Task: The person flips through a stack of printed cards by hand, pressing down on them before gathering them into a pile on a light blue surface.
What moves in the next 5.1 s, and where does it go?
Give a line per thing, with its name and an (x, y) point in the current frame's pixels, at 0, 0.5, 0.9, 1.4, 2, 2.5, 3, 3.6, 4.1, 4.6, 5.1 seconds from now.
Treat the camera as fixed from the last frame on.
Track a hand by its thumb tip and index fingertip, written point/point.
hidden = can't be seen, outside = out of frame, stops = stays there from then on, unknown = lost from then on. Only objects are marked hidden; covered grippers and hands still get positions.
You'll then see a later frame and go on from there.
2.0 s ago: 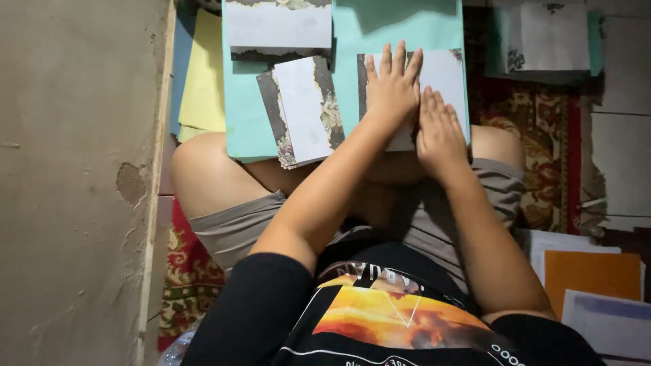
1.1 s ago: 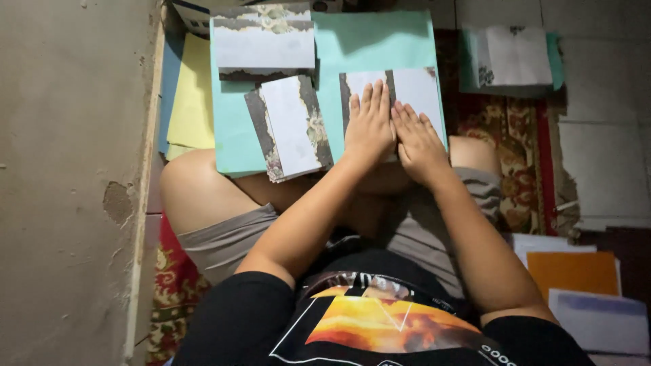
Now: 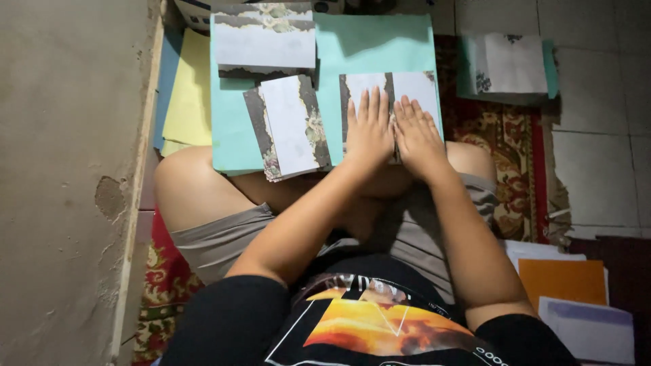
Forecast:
white card with dark floral border: (367, 117) (372, 114) (371, 118) (368, 118) (339, 100) (296, 122) stops
white card with dark floral border: (415, 91) (415, 91) (415, 91) (415, 91) (415, 91) (415, 91) (422, 102) (420, 74) (413, 84) (405, 100) (388, 106)
left hand: (393, 123)/(381, 93) (400, 87)/(394, 60) (396, 135)/(390, 105) (397, 158)/(410, 135) (371, 155)/(386, 143) (394, 158)/(394, 135) (408, 153)/(404, 117) (400, 112)/(408, 111) (403, 112)/(408, 110) (381, 114)/(381, 89) (393, 103)/(396, 72)
right hand: (395, 130)/(398, 103) (406, 146)/(408, 115) (399, 110)/(400, 82) (415, 158)/(414, 131) (424, 149)/(426, 124) (422, 149)/(426, 125) (428, 147)/(447, 130) (417, 157)/(403, 125) (411, 153)/(404, 120) (408, 149)/(400, 126) (408, 167)/(400, 135)

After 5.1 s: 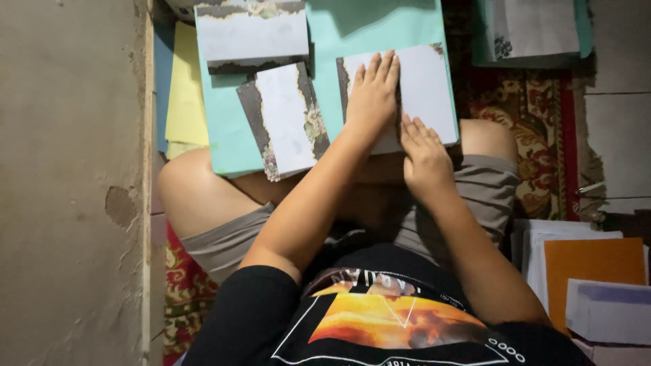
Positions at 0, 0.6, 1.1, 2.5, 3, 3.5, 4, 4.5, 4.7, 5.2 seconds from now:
left hand: (393, 89)/(393, 56) (391, 93)/(371, 63) (387, 96)/(375, 64) (393, 128)/(393, 94) (391, 103)/(387, 68) (389, 105)/(388, 76) (387, 108)/(381, 76) (381, 88)/(366, 58) (382, 124)/(369, 91) (392, 81)/(380, 50)
right hand: (411, 157)/(400, 124) (404, 127)/(392, 90) (396, 90)/(391, 57) (401, 136)/(395, 102) (405, 133)/(398, 102) (397, 108)/(393, 77) (394, 116)/(394, 86) (401, 122)/(400, 90) (393, 85)/(392, 51) (402, 141)/(404, 108)

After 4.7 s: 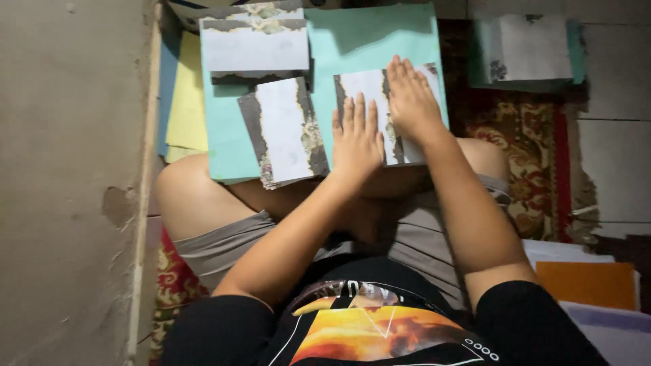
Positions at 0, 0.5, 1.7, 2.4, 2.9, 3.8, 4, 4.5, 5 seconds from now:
white card with dark floral border: (364, 118) (363, 117) (373, 118) (368, 118) (378, 120) (318, 125) (296, 135) (289, 130) (289, 130)
white card with dark floral border: (429, 81) (429, 81) (429, 81) (429, 81) (429, 81) (429, 81) (429, 81) (429, 81) (392, 116)
left hand: (380, 134)/(369, 101) (392, 92)/(381, 61) (397, 129)/(386, 98) (390, 131)/(382, 99) (411, 174)/(417, 135) (354, 161)/(364, 135) (327, 164)/(335, 135) (412, 146)/(407, 111) (408, 148)/(402, 109)
right hand: (392, 95)/(392, 63) (400, 151)/(402, 119) (402, 100)/(395, 70) (391, 98)/(383, 69) (428, 94)/(429, 67) (441, 94)/(430, 75) (439, 90)/(423, 77) (421, 91)/(415, 95) (431, 138)/(453, 116)

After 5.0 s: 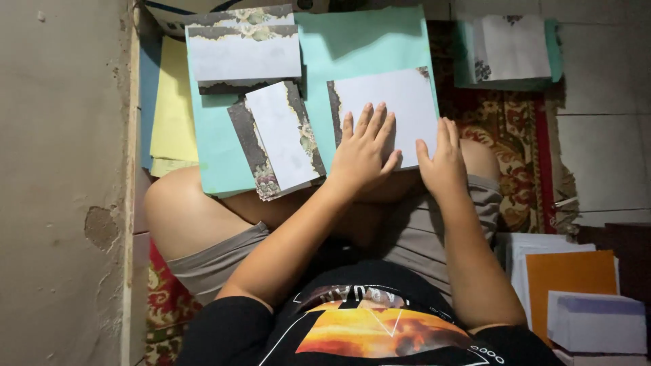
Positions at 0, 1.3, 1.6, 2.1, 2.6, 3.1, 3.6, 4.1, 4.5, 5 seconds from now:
white card with dark floral border: (384, 123) (364, 125) (360, 126) (355, 126) (355, 128) (351, 129) (354, 129) (356, 122) stops
left hand: (398, 153)/(391, 114) (382, 140)/(373, 99) (384, 142)/(384, 108) (381, 116)/(376, 81) (375, 114)/(371, 83) (375, 116)/(370, 84) (377, 119)/(381, 88) (373, 106)/(366, 73) (373, 108)/(365, 74) (379, 105)/(367, 74)
right hand: (420, 142)/(440, 120) (394, 157)/(387, 127) (397, 161)/(384, 127) (398, 148)/(389, 113) (386, 129)/(380, 96) (394, 124)/(374, 89) (393, 155)/(382, 118) (392, 138)/(385, 107) (385, 112)/(371, 78) (395, 142)/(383, 107)

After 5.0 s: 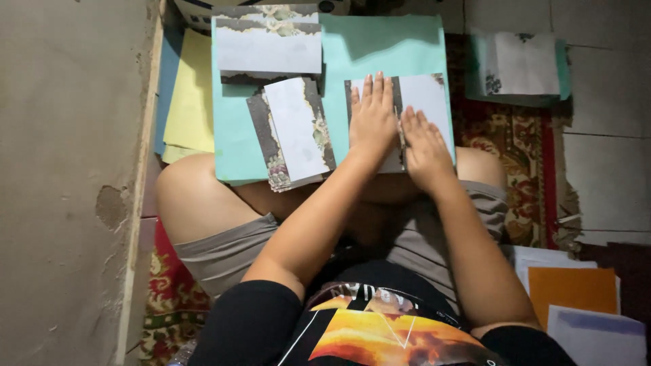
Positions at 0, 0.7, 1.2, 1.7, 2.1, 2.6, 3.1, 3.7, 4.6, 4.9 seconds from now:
white card with dark floral border: (374, 125) (374, 127) (373, 124) (379, 125) (375, 130) (379, 125) (375, 122) (298, 136) stops
white card with dark floral border: (424, 100) (424, 100) (424, 100) (424, 100) (424, 100) (424, 100) (424, 100) (424, 100) (424, 100) (403, 123)
left hand: (397, 111)/(387, 79) (389, 112)/(388, 77) (398, 109)/(383, 78) (397, 113)/(386, 81) (403, 166)/(410, 132) (405, 166)/(416, 148) (403, 163)/(419, 130) (331, 193)/(339, 153) (408, 157)/(410, 124) (421, 141)/(410, 128)
right hand: (411, 149)/(401, 113) (414, 169)/(406, 132) (403, 108)/(398, 73) (414, 159)/(410, 122) (429, 146)/(411, 132) (434, 138)/(416, 125) (438, 144)/(420, 129) (432, 143)/(417, 128) (455, 143)/(454, 134) (445, 141)/(432, 133)

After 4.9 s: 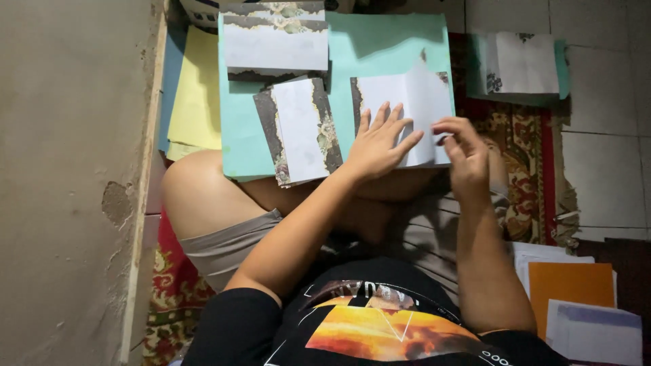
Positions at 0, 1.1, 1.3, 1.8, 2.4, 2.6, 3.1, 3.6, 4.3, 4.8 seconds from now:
white card with dark floral border: (402, 119) (393, 121) (387, 124) (383, 126) (384, 117) (383, 119) (387, 123) (387, 121) (386, 122) (381, 120)
left hand: (420, 138)/(409, 125) (393, 130)/(367, 85) (399, 139)/(396, 106) (392, 118)/(392, 82) (388, 106)/(379, 74) (387, 110)/(378, 77) (386, 110)/(377, 78) (387, 110)/(379, 76) (390, 101)/(391, 68) (389, 115)/(381, 81)
right hand: (444, 138)/(431, 129) (409, 146)/(400, 124) (412, 147)/(398, 125) (404, 150)/(398, 122) (405, 151)/(398, 118) (399, 126)/(389, 92) (403, 151)/(394, 118) (395, 106)/(394, 77) (404, 157)/(406, 125) (393, 112)/(395, 78)

